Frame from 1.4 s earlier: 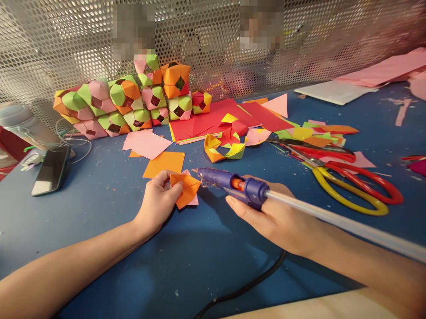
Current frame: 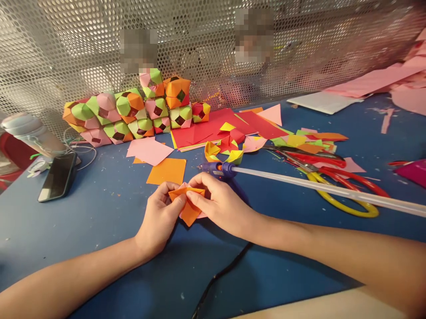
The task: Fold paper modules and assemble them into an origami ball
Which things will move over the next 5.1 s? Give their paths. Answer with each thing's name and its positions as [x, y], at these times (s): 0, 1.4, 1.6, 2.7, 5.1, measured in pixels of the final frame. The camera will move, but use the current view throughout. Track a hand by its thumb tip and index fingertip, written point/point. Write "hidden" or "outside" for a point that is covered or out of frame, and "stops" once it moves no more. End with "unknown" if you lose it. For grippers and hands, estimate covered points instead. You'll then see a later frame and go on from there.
orange and pink paper module: [189, 205] [197, 214] [196, 216] [197, 217] [206, 216]
left hand: [188, 193]/[183, 192] [191, 197]/[191, 202] [192, 196]/[192, 203] [194, 199]/[193, 202] [198, 201]/[191, 205]
right hand: [189, 193]/[190, 192] [197, 193]/[201, 202] [195, 196]/[199, 202] [197, 195]/[198, 205] [237, 218]/[227, 194]

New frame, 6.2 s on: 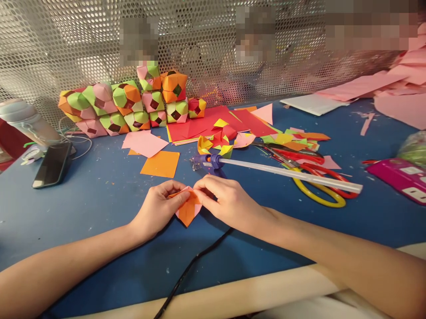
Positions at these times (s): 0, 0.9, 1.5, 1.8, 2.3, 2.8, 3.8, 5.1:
purple hot glue gun: [210, 163] [211, 168] [203, 184] [203, 184] [205, 184] [205, 183] [205, 182] [208, 161]
orange and pink paper module: [188, 206] [173, 186] [175, 190] [175, 190] [176, 190] [175, 189] [176, 189] [187, 205]
left hand: [191, 190]/[189, 195] [176, 176]/[171, 177] [176, 179]/[172, 181] [177, 179]/[173, 181] [177, 179]/[172, 182] [178, 178]/[172, 182] [177, 178]/[172, 182] [191, 189]/[183, 193]
right hand: [198, 189]/[198, 198] [207, 178]/[207, 183] [200, 190]/[210, 195] [201, 190]/[211, 195] [202, 190]/[213, 195] [204, 189]/[215, 194] [204, 189]/[215, 192] [195, 191]/[198, 189]

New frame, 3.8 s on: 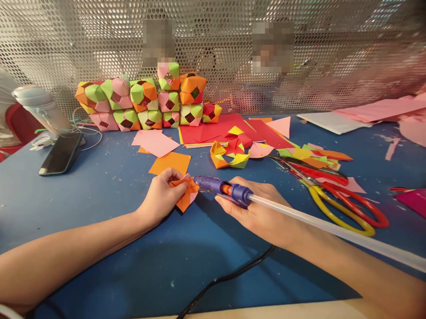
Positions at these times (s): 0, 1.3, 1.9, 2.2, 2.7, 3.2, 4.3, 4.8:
purple hot glue gun: [223, 189] [228, 166] [228, 166] [228, 166] [228, 166] [228, 166] [209, 166] [117, 163]
orange and pink paper module: [186, 192] [200, 211] [203, 213] [202, 215] [206, 218] [203, 216] [208, 243] [213, 291]
left hand: [189, 180]/[183, 184] [205, 194]/[195, 197] [200, 195]/[198, 200] [201, 195]/[199, 201] [209, 201]/[204, 205] [206, 198]/[202, 206] [202, 234]/[205, 230] [208, 305]/[210, 299]
right hand: [219, 195]/[231, 201] [211, 196]/[212, 195] [211, 197]/[207, 199] [216, 199]/[208, 204] [211, 202]/[212, 204] [212, 198]/[209, 199] [209, 181]/[209, 180] [109, 167]/[123, 169]

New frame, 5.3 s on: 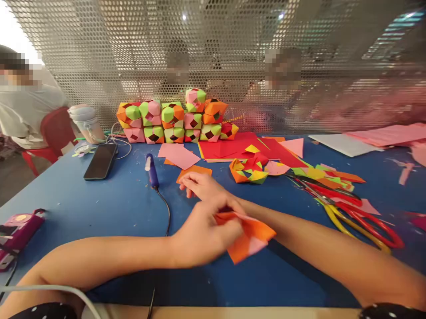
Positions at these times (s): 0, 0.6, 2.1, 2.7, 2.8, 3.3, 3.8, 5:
orange and pink paper module: [248, 237] [230, 215] [239, 196] [233, 199] [233, 197] [230, 186] stops
yellow and pink paper module: [276, 168] [276, 168] [253, 196] [250, 197] [251, 195] [253, 192] [248, 190] [244, 193]
left hand: [236, 225]/[242, 222] [233, 202]/[228, 204] [238, 205]/[251, 189] [238, 207]/[240, 193] [238, 204]/[240, 193] [238, 194]/[234, 178] [238, 194]/[231, 176] [237, 194]/[233, 179]
right hand: [181, 181]/[181, 187] [270, 189]/[283, 206] [266, 203]/[263, 198] [259, 204]/[250, 190] [260, 202]/[251, 187] [260, 199]/[254, 183] [255, 199]/[249, 180] [286, 172]/[278, 160]

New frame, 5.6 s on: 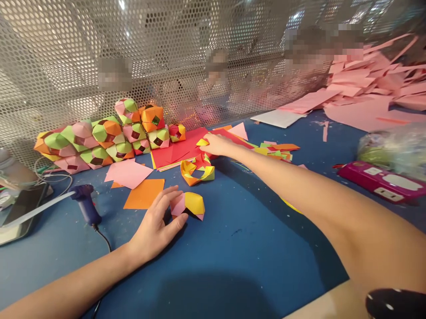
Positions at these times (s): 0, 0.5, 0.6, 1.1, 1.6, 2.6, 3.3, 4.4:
orange and pink paper module: [177, 205] [179, 207] [179, 207] [181, 209] [182, 213] [184, 216] [181, 202] [187, 209]
yellow and pink paper module: [194, 205] [194, 205] [194, 205] [194, 197] [195, 197] [194, 198] [189, 182] [192, 190]
red, yellow and green joined paper modules: [206, 146] [244, 171] [237, 186] [226, 200] [228, 207] [230, 207] [221, 199] [216, 206]
left hand: [185, 214]/[183, 195] [196, 229]/[209, 204] [199, 226]/[211, 207] [184, 218]/[192, 197] [174, 215]/[203, 202] [177, 225]/[198, 210] [185, 215]/[190, 186] [191, 224]/[194, 192]
right hand: [200, 149]/[204, 144] [236, 163]/[226, 158] [231, 177]/[219, 169] [221, 193]/[214, 183] [231, 210]/[223, 186] [247, 224]/[213, 193] [231, 219]/[211, 184] [226, 229]/[207, 189]

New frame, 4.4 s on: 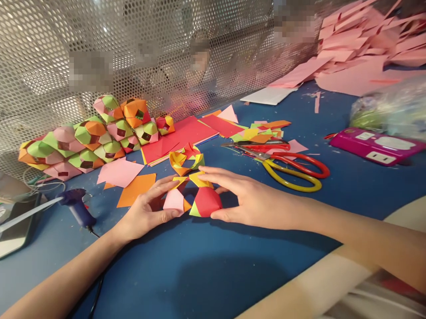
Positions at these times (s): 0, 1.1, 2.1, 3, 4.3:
orange and pink paper module: [175, 201] [178, 200] [175, 205] [175, 212] hidden
yellow and pink paper module: [180, 182] [178, 179] [172, 182] [172, 189] [155, 187]
red, yellow and green joined paper modules: [204, 194] [200, 189] [194, 191] [196, 199] [172, 203]
left hand: [180, 215]/[181, 183] [183, 212]/[179, 179] [187, 215]/[172, 175] [187, 225]/[172, 185] [169, 193]/[154, 169]
right hand: [213, 215]/[192, 178] [203, 204]/[192, 173] [200, 209]/[184, 171] [205, 215]/[186, 179] [204, 160]/[197, 135]

